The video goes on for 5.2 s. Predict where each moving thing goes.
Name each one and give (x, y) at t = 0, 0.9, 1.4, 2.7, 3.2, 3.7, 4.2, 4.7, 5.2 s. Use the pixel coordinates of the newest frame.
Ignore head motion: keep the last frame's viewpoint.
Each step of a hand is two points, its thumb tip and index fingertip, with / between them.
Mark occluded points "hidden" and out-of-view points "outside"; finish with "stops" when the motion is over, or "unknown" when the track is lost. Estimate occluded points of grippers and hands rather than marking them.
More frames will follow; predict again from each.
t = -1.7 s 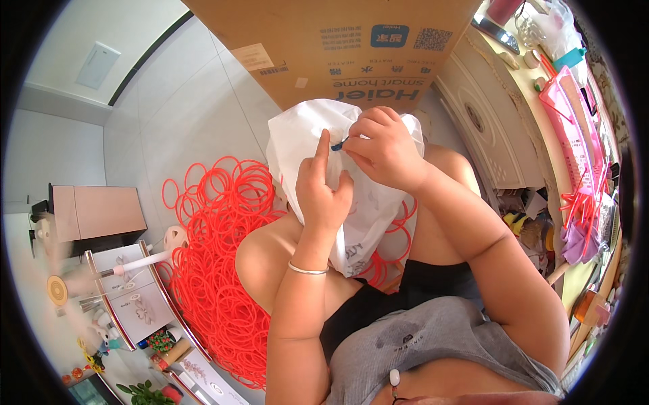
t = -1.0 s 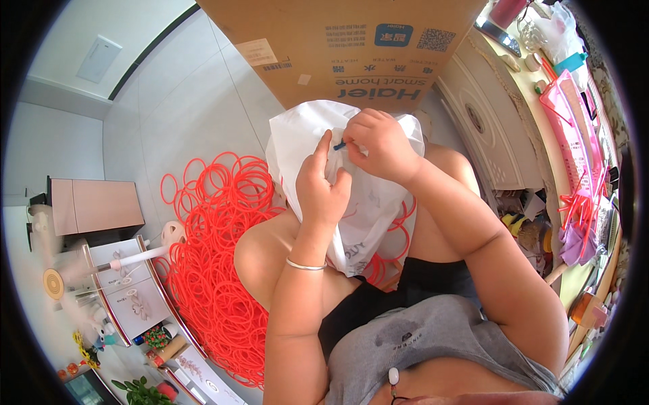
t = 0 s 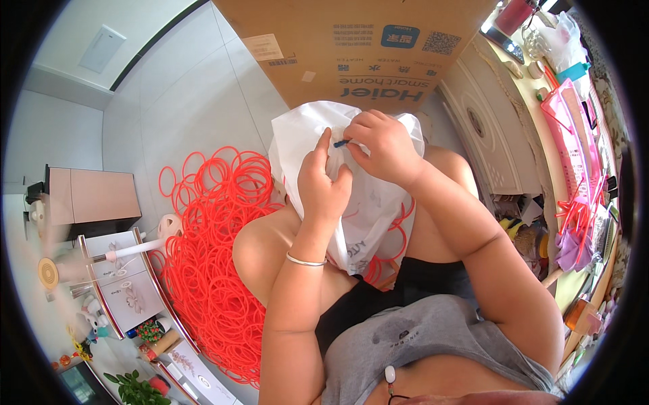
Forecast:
white plastic bag: (355, 190) (357, 189) (343, 179) (341, 192) (346, 190) (338, 191) (336, 191) (331, 183) (324, 165)
blue string: (341, 143) (348, 143) (362, 146) (391, 138) (359, 177) (371, 144) (374, 141) (382, 129) (393, 117)
left hand: (343, 167)/(328, 133) (345, 163)/(340, 149) (356, 161)/(352, 150) (342, 162)/(340, 152) (352, 165)/(353, 159) (349, 171)/(349, 166) (349, 169)/(350, 166) (350, 166)/(349, 159) (344, 169)/(346, 163)
right hand: (355, 147)/(352, 142) (364, 150)/(359, 144) (372, 151)/(376, 147) (392, 123)/(387, 123) (371, 146)/(362, 148) (391, 95)/(388, 84) (380, 131)/(384, 131) (399, 94)/(393, 93) (399, 59)/(395, 65)

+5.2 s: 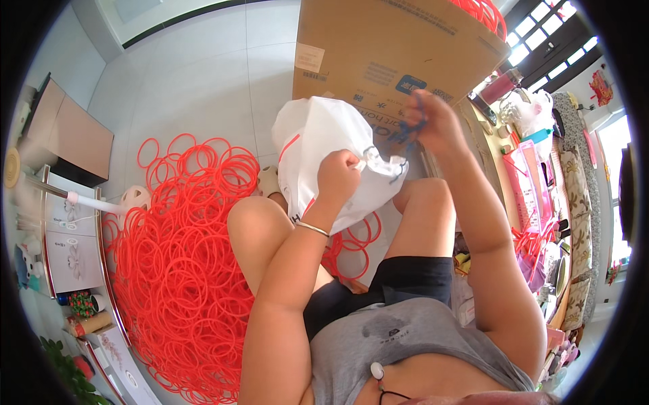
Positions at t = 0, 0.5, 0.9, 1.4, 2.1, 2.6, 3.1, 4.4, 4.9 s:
white plastic bag: (335, 162) (336, 167) (339, 171) (342, 173) (327, 171) (335, 173) (335, 176) (358, 180) (349, 188)
blue string: (406, 132) (514, 150) (505, 237) (527, 284) (595, 224) (585, 209) (571, 192) (542, 192) (542, 192)
left hand: (351, 169)/(353, 164) (325, 158)/(325, 152) (316, 164)/(316, 157) (316, 164)/(315, 161) (299, 169)/(298, 168) (311, 175)/(308, 174) (311, 181)/(307, 178) (337, 169)/(332, 165) (297, 168)/(300, 161)
right hand: (421, 94)/(417, 98) (535, 133)/(531, 132) (516, 217)/(516, 218) (547, 267)/(546, 265) (602, 219)/(604, 209) (593, 202)/(593, 195) (577, 186)/(578, 181) (391, 165)/(382, 146) (386, 151)/(377, 142)

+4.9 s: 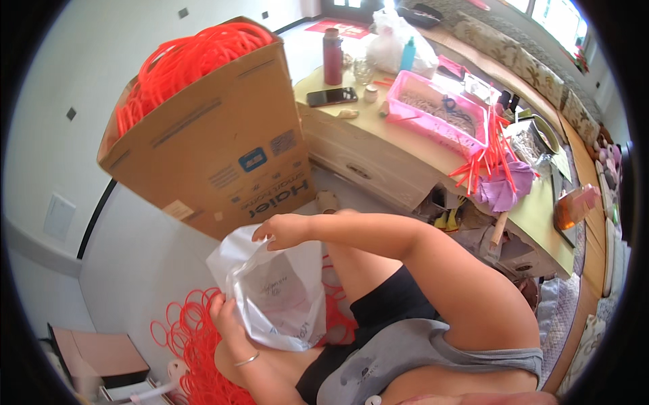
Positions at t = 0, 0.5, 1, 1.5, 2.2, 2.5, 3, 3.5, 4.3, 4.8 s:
white plastic bag: (272, 287) (275, 276) (273, 278) (273, 279) (270, 280) (268, 285) (269, 298) (251, 287) (257, 281) (260, 289)
left hand: (231, 300)/(230, 293) (234, 291)/(236, 289) (236, 292)/(238, 291) (239, 293)/(239, 293) (240, 290)/(238, 288) (241, 292)/(233, 279) (231, 277)/(232, 270) (208, 277)/(219, 276) (207, 280)/(220, 281) (191, 297)/(203, 291)
right hand: (270, 241)/(260, 239) (375, 130)/(379, 122) (376, 128)/(375, 124) (352, 118)/(346, 114) (384, 113)/(380, 102) (276, 231)/(261, 225) (257, 279)/(250, 282) (272, 246)/(246, 245) (303, 213)/(254, 199) (281, 229)/(278, 230)

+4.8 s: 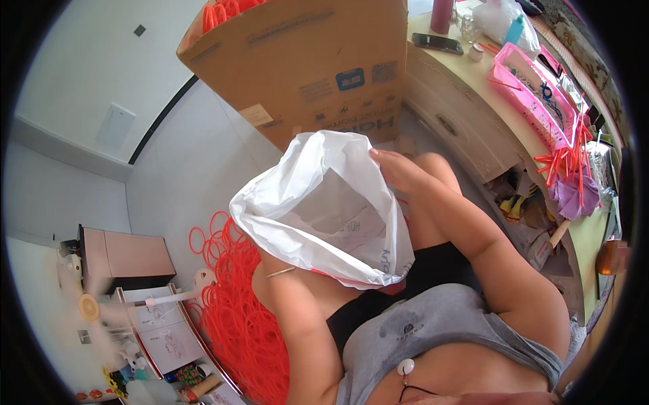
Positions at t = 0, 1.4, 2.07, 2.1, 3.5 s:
white plastic bag: (327, 211) (327, 184) (308, 203) (308, 203) (312, 207)
left hand: (248, 206)/(262, 202) (335, 242)/(309, 218) (265, 190)/(237, 194) (261, 189)/(235, 195) (237, 187)/(210, 178)
right hand: (370, 152)/(362, 154) (361, 133)/(358, 135) (349, 211)/(352, 172) (348, 211)/(350, 176) (350, 208)/(352, 191)

